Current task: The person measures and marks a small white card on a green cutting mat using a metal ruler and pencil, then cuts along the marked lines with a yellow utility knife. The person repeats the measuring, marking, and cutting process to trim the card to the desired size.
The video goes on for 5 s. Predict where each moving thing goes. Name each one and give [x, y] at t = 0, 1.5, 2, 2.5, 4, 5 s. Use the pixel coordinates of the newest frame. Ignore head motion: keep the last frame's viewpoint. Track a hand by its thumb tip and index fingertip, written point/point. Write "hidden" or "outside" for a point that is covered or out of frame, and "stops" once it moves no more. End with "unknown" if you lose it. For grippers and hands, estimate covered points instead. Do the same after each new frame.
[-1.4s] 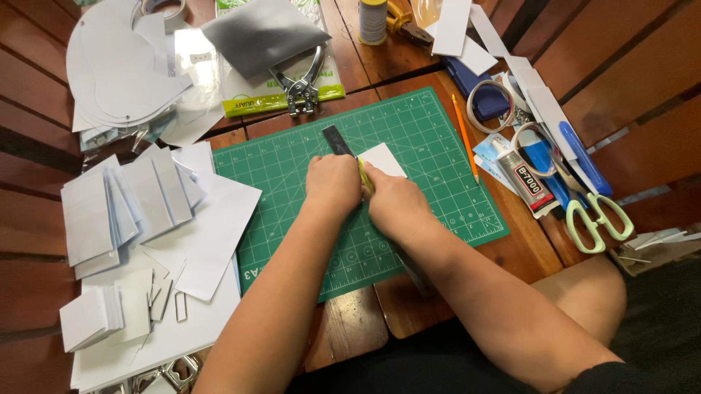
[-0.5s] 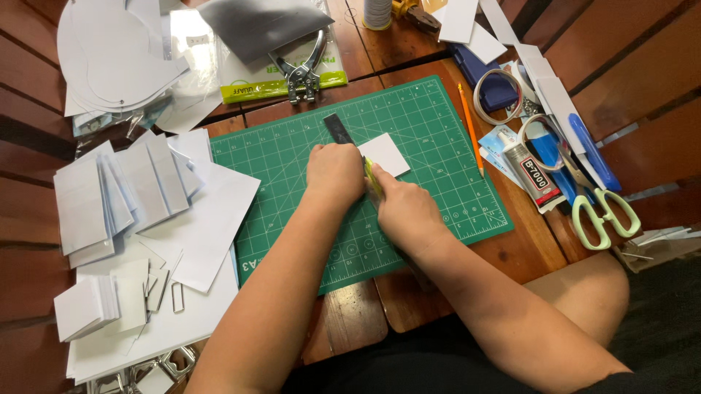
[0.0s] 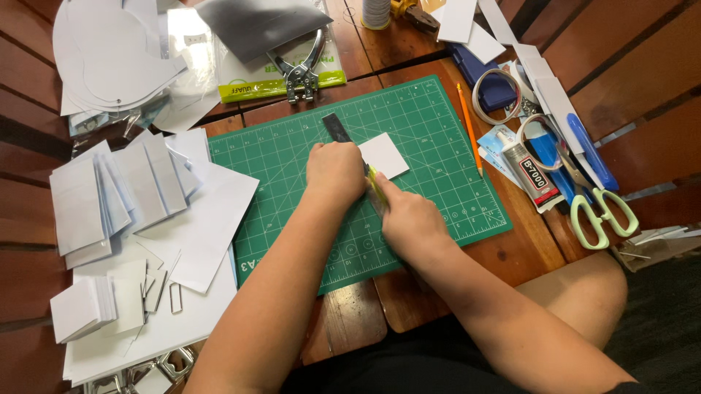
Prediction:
yellow utility knife: [376, 187] [396, 209] [368, 156] [363, 162] [367, 172] [381, 197]
left hand: [355, 170]/[351, 171] [363, 181]/[352, 169] [366, 182]/[356, 168] [362, 177]/[357, 169] [356, 168]/[351, 170] [362, 181]/[350, 169]
right hand: [391, 206]/[378, 179] [415, 229]/[395, 201] [378, 174]/[369, 147] [362, 178]/[367, 151] [363, 180]/[371, 165] [399, 214]/[382, 187]

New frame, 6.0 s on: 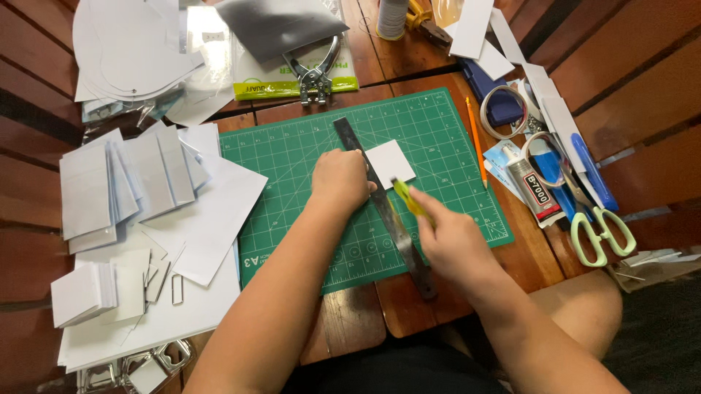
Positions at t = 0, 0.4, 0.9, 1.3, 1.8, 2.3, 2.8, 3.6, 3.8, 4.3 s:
yellow utility knife: [409, 199] [378, 161] [371, 166] [370, 168] [383, 186] [415, 219] [511, 212] [485, 191] [478, 188] [486, 200]
metal ruler: [383, 206] [379, 204] [375, 201] [372, 200] [379, 202] [382, 204] [383, 205] [378, 225] [378, 236] [372, 240]
small white card piece: hidden hidden hidden hidden hidden hidden [358, 171] [358, 198] [358, 213] [359, 226]
left hand: [369, 189]/[359, 174] [370, 186]/[363, 172] [369, 174]/[366, 173] [366, 157]/[360, 174] [370, 171]/[359, 173] [370, 189]/[361, 174] [361, 205]/[353, 183] [366, 233]/[355, 192] [365, 245]/[355, 207] [362, 253]/[355, 214]
right hand: [425, 223]/[410, 193] [390, 178]/[380, 154] [373, 181]/[376, 157] [367, 183]/[370, 157] [398, 203]/[384, 179] [430, 239]/[414, 209] [522, 196]/[498, 218] [483, 200]/[491, 182] [474, 200]/[486, 179] [411, 268]/[409, 245]

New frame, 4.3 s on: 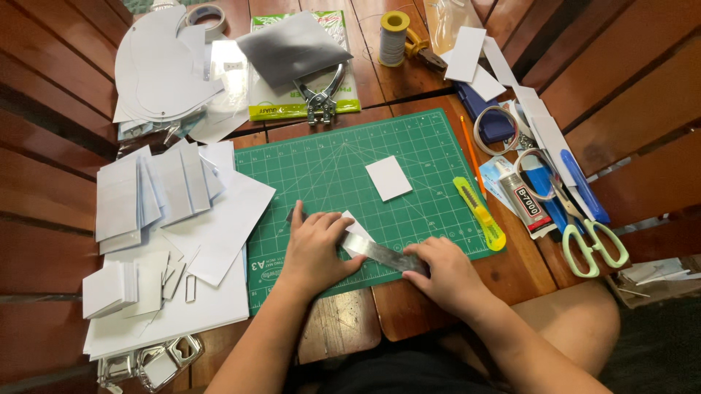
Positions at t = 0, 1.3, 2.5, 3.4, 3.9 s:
metal ruler: [370, 248] [429, 237] [424, 239] [422, 237] [404, 237]
small white card: [388, 178] [388, 178] [379, 185] [375, 202] [373, 203]
small white card piece: [356, 233] [417, 227] [541, 170] stops
left hand: [360, 259]/[353, 222] [424, 260]/[408, 205] [395, 196]/[364, 185] [384, 220]/[371, 192] [373, 216]/[368, 188]
right hand: [407, 276]/[406, 254] [431, 246]/[433, 216] [461, 265]/[457, 239] [488, 265]/[468, 240] [462, 252]/[458, 232]

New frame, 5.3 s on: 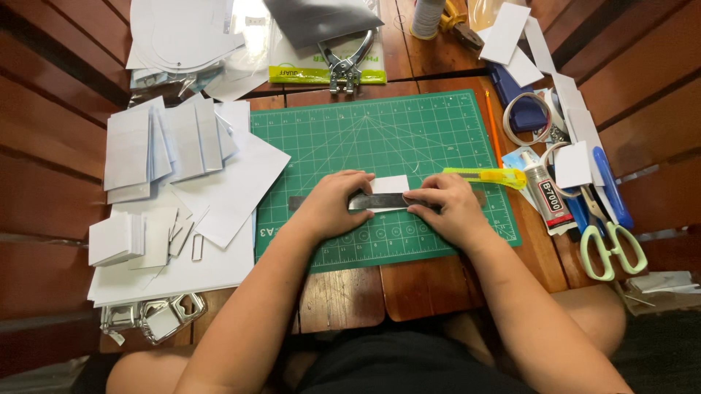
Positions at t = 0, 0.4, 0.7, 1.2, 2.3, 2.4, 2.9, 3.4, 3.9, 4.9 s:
right hand: [407, 208]/[406, 195] [430, 204]/[421, 198] [420, 204]/[412, 201] [417, 206]/[411, 203] stops

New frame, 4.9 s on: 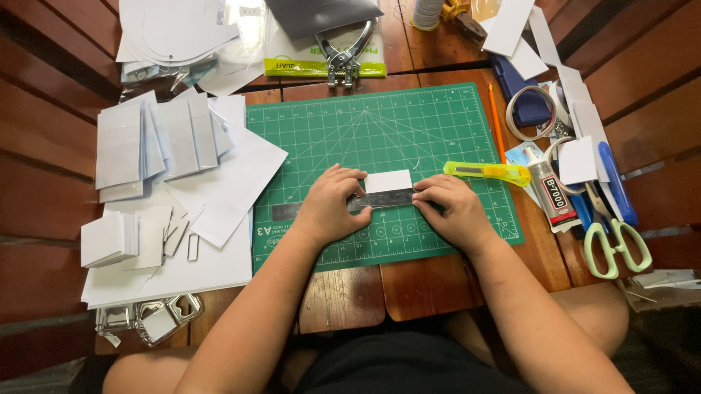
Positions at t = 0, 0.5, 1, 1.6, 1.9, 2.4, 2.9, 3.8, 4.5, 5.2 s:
orange pencil: [496, 126] [496, 126] [496, 126] [496, 126] [496, 126] [496, 126] [496, 126] [496, 126] [490, 109] [537, 71]
left hand: [371, 210]/[361, 197] [371, 210]/[361, 197] [371, 209]/[362, 197] [370, 210]/[361, 198] [371, 209]/[362, 199] [370, 210]/[363, 200] [392, 219]/[398, 199] [394, 231]/[398, 200] [403, 230]/[402, 198] [402, 225]/[405, 198]
right hand: [414, 200]/[414, 200] [414, 199]/[414, 199] [414, 200]/[414, 199] [415, 200]/[409, 197] [414, 201]/[405, 201] [411, 203]/[396, 197] [414, 202]/[401, 202] [495, 133]/[497, 122] [501, 126]/[498, 115] [512, 85]/[504, 73]

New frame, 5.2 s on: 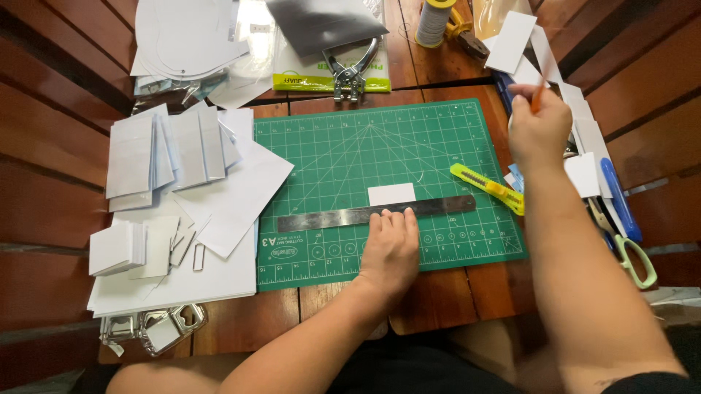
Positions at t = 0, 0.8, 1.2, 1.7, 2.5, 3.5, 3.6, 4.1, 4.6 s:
orange pencil: [538, 96] [453, 186] [458, 175] [466, 167] [465, 164] [463, 166] [463, 166] [476, 163] [477, 231]
right hand: [515, 102]/[506, 91] [404, 167]/[402, 173] [416, 161]/[414, 185] [417, 170]/[428, 192] [414, 174]/[423, 193] [413, 174]/[424, 194] [412, 174]/[424, 194] [416, 167]/[426, 187] [432, 218]/[433, 200]

